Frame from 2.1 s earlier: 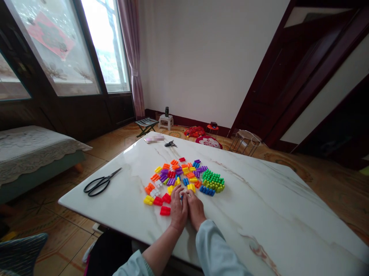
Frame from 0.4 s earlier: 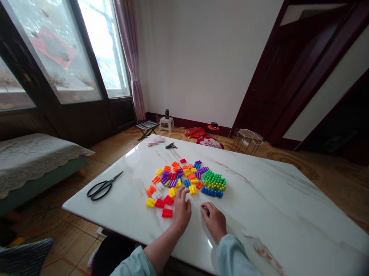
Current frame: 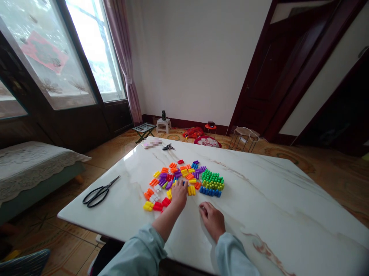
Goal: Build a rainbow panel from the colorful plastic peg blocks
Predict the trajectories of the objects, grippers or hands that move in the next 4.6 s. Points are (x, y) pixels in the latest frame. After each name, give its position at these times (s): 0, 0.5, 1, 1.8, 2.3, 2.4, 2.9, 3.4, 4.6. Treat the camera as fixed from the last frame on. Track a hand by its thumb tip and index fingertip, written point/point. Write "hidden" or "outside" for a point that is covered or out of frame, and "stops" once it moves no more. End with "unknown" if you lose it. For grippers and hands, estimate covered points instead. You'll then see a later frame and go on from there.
blue peg block: (184, 182) (201, 211) (216, 203) (225, 195) stops
blue peg block: hidden (176, 181) (176, 181) (176, 181) (176, 181) (176, 181) (177, 181) (178, 181) (196, 202)
yellow peg block: (174, 185) (174, 185) (174, 185) (174, 185) (174, 185) (174, 185) hidden hidden (190, 206)
left hand: (183, 190)/(188, 183) (196, 211)/(198, 211) (194, 209)/(199, 206) (194, 209)/(199, 207) (188, 209)/(192, 206) (189, 208)/(193, 206) (180, 186)/(177, 178) (179, 183)/(178, 181) (188, 198)/(191, 201)
right hand: (203, 209)/(200, 208) (200, 213)/(197, 209) (215, 204)/(216, 202) (223, 198)/(221, 195) (193, 207)/(189, 198) (193, 208)/(189, 199) (193, 209)/(188, 199) (193, 209)/(188, 199) (200, 200)/(198, 199)

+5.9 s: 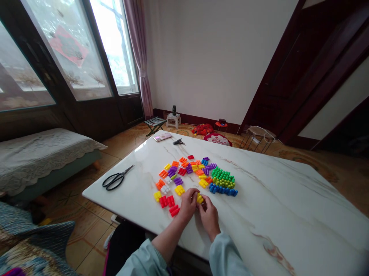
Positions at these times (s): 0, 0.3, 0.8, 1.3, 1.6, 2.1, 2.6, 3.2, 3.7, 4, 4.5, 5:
yellow peg block: (200, 199) (200, 199) (198, 200) (198, 199) (197, 199) (198, 199) (209, 195) (207, 196) stops
yellow peg block: (179, 190) (179, 190) (179, 190) (179, 190) (179, 190) (195, 183) (213, 197) (210, 194) stops
red peg block: (174, 210) (174, 210) (177, 207) (180, 204) (185, 199) stops
left hand: (196, 192)/(199, 193) (197, 194)/(201, 195) (193, 208)/(195, 194) (186, 206)/(177, 186) (189, 197)/(186, 183) (189, 192)/(196, 188) (203, 206)/(203, 201) (202, 203)/(202, 194) stops
right hand: (199, 203)/(199, 196) (200, 204)/(201, 196) (199, 203)/(199, 197) (198, 203)/(199, 198) (199, 203)/(199, 198) (199, 203)/(198, 198) (210, 199)/(209, 194) stops

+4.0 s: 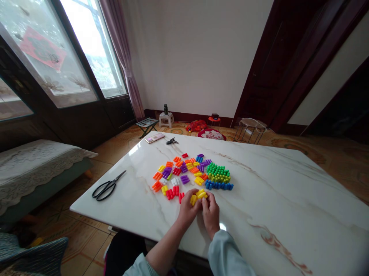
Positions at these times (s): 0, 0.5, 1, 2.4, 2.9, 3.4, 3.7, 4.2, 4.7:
yellow peg block: (202, 195) (202, 195) (201, 195) (198, 194) (188, 190) stops
left hand: (199, 200)/(199, 193) (199, 200)/(199, 192) (199, 200)/(199, 193) (186, 193)/(189, 182) (196, 199)/(191, 180) (193, 198)/(190, 178) (193, 197)/(187, 175) stops
right hand: (204, 198)/(204, 192) (204, 198)/(204, 192) (204, 198)/(204, 192) (201, 197)/(200, 191) (205, 163)/(204, 156) (196, 166)/(197, 165) (196, 165)/(192, 164) (189, 170)/(185, 165) (195, 164)/(194, 164)

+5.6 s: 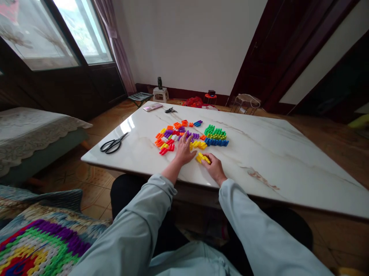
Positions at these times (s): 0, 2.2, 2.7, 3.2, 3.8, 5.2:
yellow peg block: (202, 159) (205, 155) (206, 145) (206, 133) (209, 134) (207, 145)
yellow peg block: hidden (203, 145) (203, 145) (203, 145) (203, 145) (202, 136)
right hand: (202, 161)/(202, 155) (205, 158)/(207, 153) (207, 146)/(207, 145) (209, 130)/(207, 133) (210, 133)/(210, 130) (209, 145)/(208, 145)

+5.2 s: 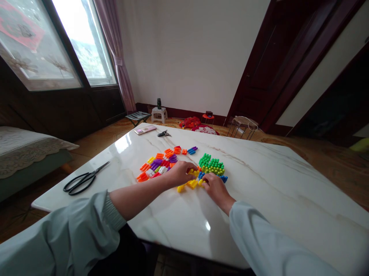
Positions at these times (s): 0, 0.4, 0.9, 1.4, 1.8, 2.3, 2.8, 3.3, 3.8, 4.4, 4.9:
yellow peg block: (195, 172) (195, 173) (203, 172) (211, 185) stops
yellow peg block: hidden hidden hidden (177, 181) (178, 182) (185, 169) (196, 173) (219, 178) (219, 184) stops
yellow peg block: (193, 184) (193, 184) (193, 184) (193, 184) (193, 184) (193, 184) (193, 184) (193, 184) (193, 184) (193, 184) (185, 176)
left hand: (194, 178)/(198, 172) (193, 176)/(197, 170) (200, 178)/(202, 171) (175, 181)/(182, 176) (174, 187)/(181, 179) (189, 175)/(188, 167) (202, 182)/(204, 171) (186, 187)/(190, 169) (183, 195)/(186, 176) (175, 186)/(180, 182) (178, 183)/(184, 176)
right hand: (204, 183)/(202, 182) (200, 172)/(198, 169) (202, 173)/(206, 169) (212, 186)/(211, 182) (212, 180)/(212, 177) (199, 179)/(198, 176) (198, 176)/(198, 173) (224, 178)/(221, 177) (226, 184)/(219, 183) (203, 191)/(197, 193) (191, 185)/(187, 178)

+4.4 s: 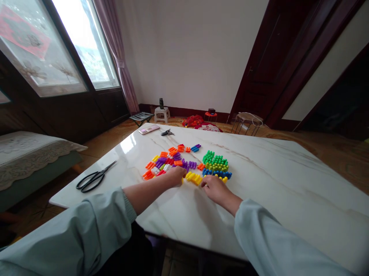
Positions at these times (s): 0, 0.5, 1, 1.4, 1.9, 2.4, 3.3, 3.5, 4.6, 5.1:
yellow peg block: (197, 180) (188, 173) (199, 169) (230, 169) (234, 181) (232, 181) (232, 181) (232, 181) (232, 181) hidden
yellow peg block: hidden hidden hidden hidden (188, 172) (188, 172) (200, 172) (201, 173) (223, 168) (211, 185)
left hand: (179, 183)/(184, 179) (183, 180)/(188, 172) (197, 173)/(201, 161) (196, 174)/(202, 165) (189, 170)/(193, 167) (182, 179)/(193, 168) (204, 162)/(204, 166) (205, 163)/(205, 170) (183, 184)/(191, 181) (180, 183)/(189, 177)
right hand: (207, 186)/(201, 189) (195, 181)/(191, 175) (200, 171)/(200, 164) (230, 170)/(233, 166) (235, 183)/(234, 179) (233, 177)/(233, 174) (202, 180)/(199, 164) (202, 178)/(200, 164) (221, 172)/(224, 172) (211, 188)/(211, 185)

